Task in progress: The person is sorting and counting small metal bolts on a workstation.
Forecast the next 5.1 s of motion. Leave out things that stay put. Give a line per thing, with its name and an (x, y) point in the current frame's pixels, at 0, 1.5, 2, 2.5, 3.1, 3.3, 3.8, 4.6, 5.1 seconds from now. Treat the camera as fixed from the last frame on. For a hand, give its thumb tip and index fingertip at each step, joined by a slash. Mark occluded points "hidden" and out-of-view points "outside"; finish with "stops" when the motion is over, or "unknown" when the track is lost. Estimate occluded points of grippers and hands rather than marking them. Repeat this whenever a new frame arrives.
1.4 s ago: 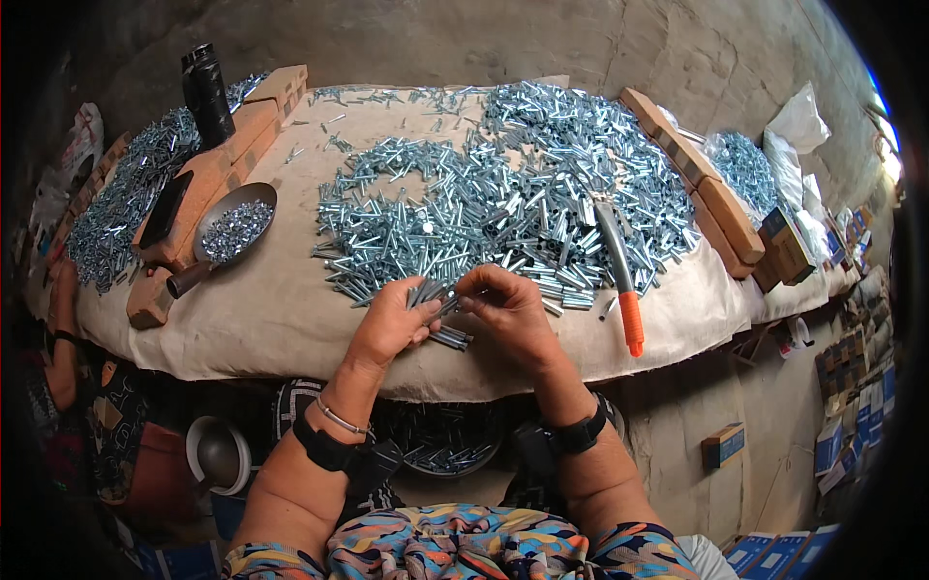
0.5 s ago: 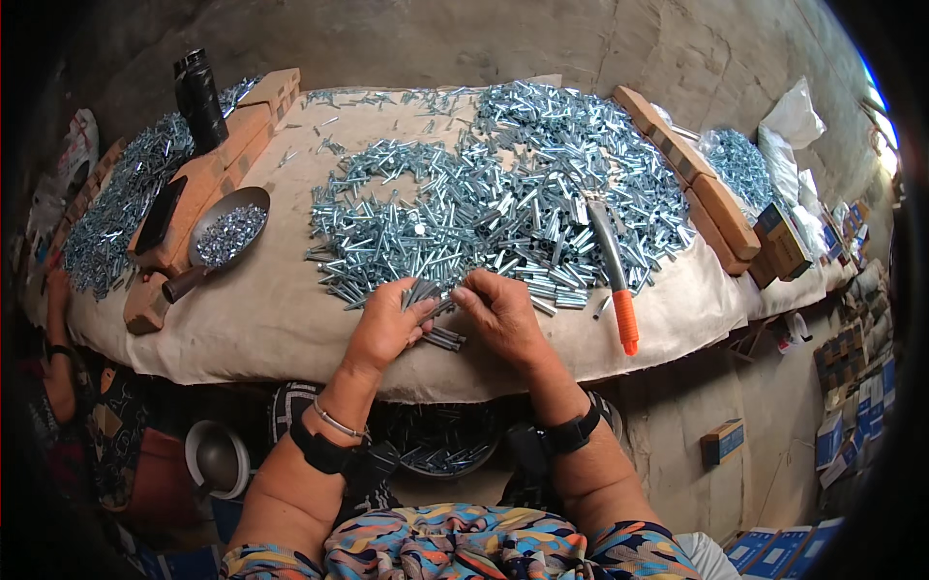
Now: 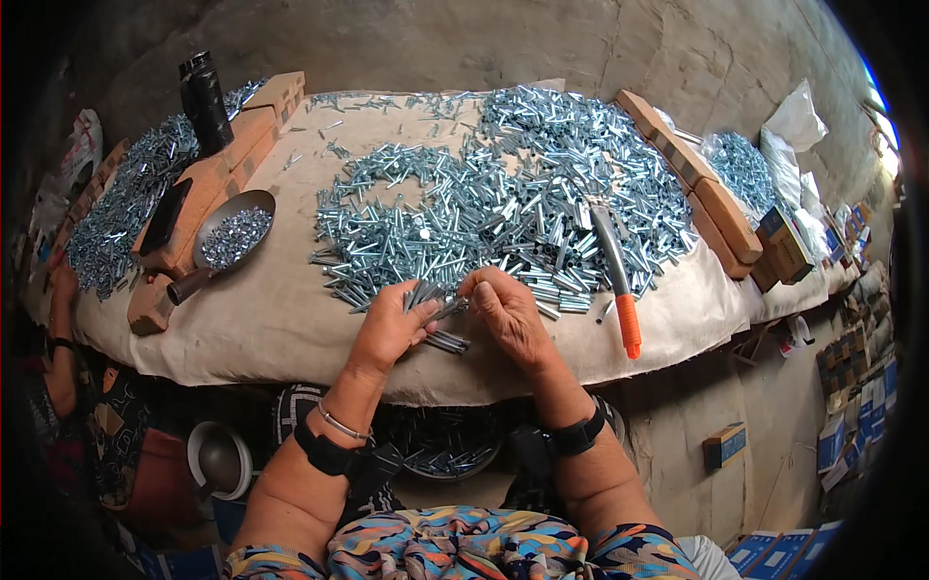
right hand: (479, 283)/(475, 297) (476, 303)/(476, 291) (463, 302)/(458, 292) (462, 297)/(467, 297) (464, 296)/(469, 298) (465, 294)/(470, 295) (475, 281)/(474, 300) (465, 291)/(468, 300) (494, 279)/(502, 282)

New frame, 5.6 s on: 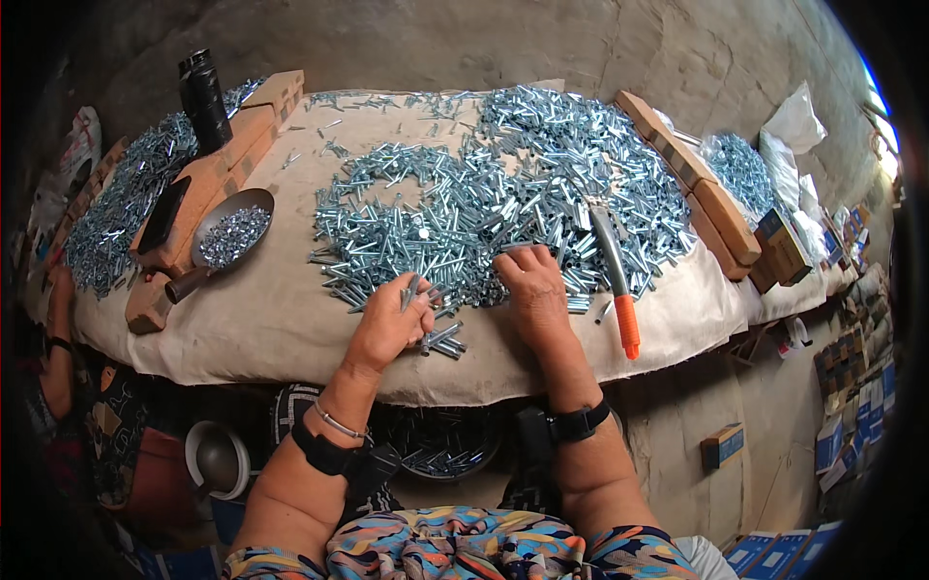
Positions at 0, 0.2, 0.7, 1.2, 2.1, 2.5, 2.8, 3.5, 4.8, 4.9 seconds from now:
left hand: (426, 294)/(433, 296) (432, 297)/(434, 297) (432, 299)/(433, 301) (428, 294)/(433, 296) (435, 298)/(437, 309) (427, 294)/(433, 303) (434, 299)/(438, 309) (445, 313)/(446, 313) (425, 290)/(424, 294) (423, 288)/(423, 292)
right hand: (510, 278)/(502, 269) (487, 299)/(472, 282) (470, 309)/(451, 288) (503, 273)/(489, 259) (448, 315)/(435, 290) (523, 266)/(514, 242) (519, 264)/(512, 255) (460, 305)/(447, 289) (503, 284)/(506, 279) (503, 286)/(507, 282)

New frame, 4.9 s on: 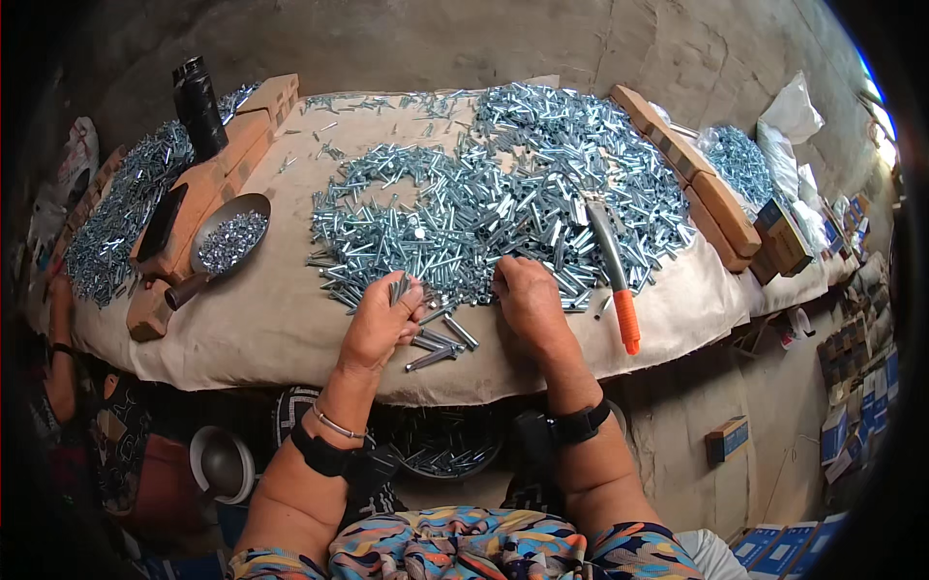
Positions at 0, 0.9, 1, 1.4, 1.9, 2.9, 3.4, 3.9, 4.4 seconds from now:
right hand: (500, 283)/(504, 279) (453, 294)/(459, 291) (452, 292)/(460, 291) (453, 298)/(446, 289) (451, 283)/(456, 280) (446, 298)/(458, 297) (445, 294)/(456, 300) (444, 289)/(456, 300) (512, 283)/(521, 284)

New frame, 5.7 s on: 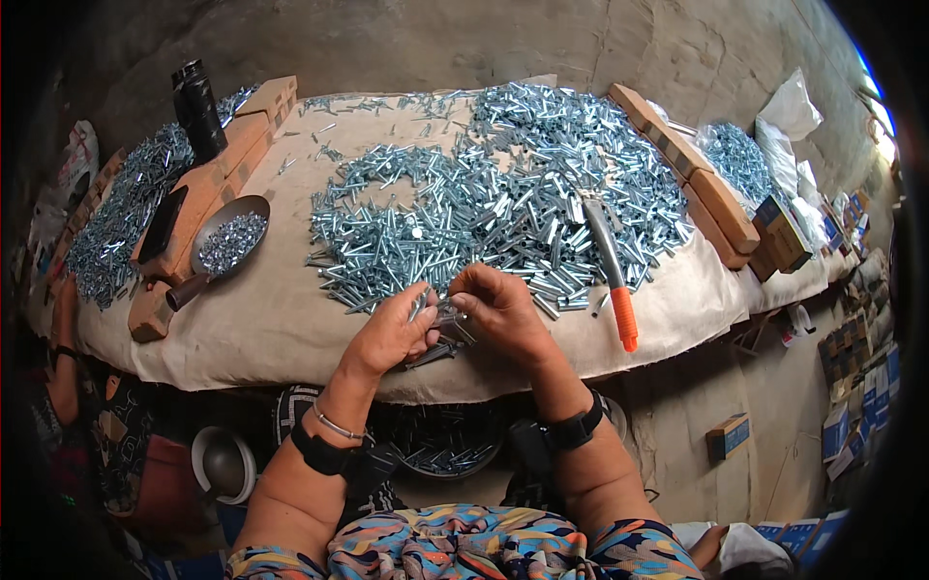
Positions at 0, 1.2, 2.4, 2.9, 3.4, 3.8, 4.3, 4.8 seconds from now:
handful of thin silver bolts: (420, 304) (420, 301) (424, 300) (416, 296) (387, 285) (379, 276) (384, 282) (399, 287)
bunch of sleeved silver bolts: (438, 347) (438, 347) (438, 347) (438, 347) (426, 361) (412, 358) hidden hidden
left hand: (435, 309)/(437, 309) (438, 309)/(437, 306) (435, 305)/(432, 303) (431, 302)/(431, 297) (407, 282)/(420, 279) (395, 266)/(406, 272) (399, 272)/(407, 280) (414, 281)/(422, 289)
right hand: (456, 298)/(460, 297) (455, 285)/(464, 297) (452, 297)/(460, 298) (450, 311)/(460, 311) (449, 347)/(448, 336) (427, 375)/(414, 344) (439, 391)/(442, 385) (451, 316)/(458, 302)

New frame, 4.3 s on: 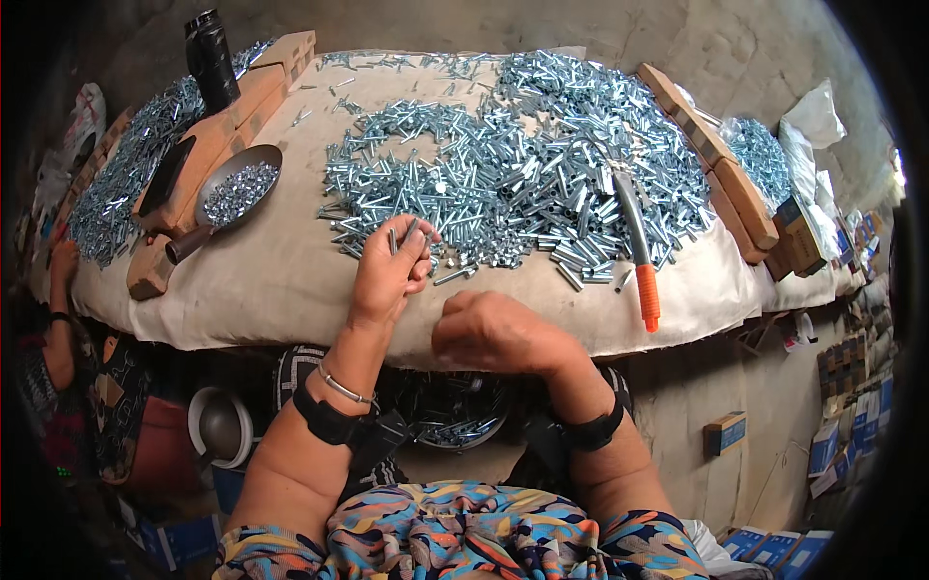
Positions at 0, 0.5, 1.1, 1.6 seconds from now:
handful of thin silver bolts: (404, 236) (419, 244) (424, 246) (430, 249)
left hand: (421, 227)/(429, 236) (436, 237)/(443, 246) (440, 242)/(444, 249) (448, 246)/(451, 251)
right hand: (455, 357)/(458, 351) (472, 278)/(480, 264) (490, 272)/(489, 264) (476, 264)/(475, 252)

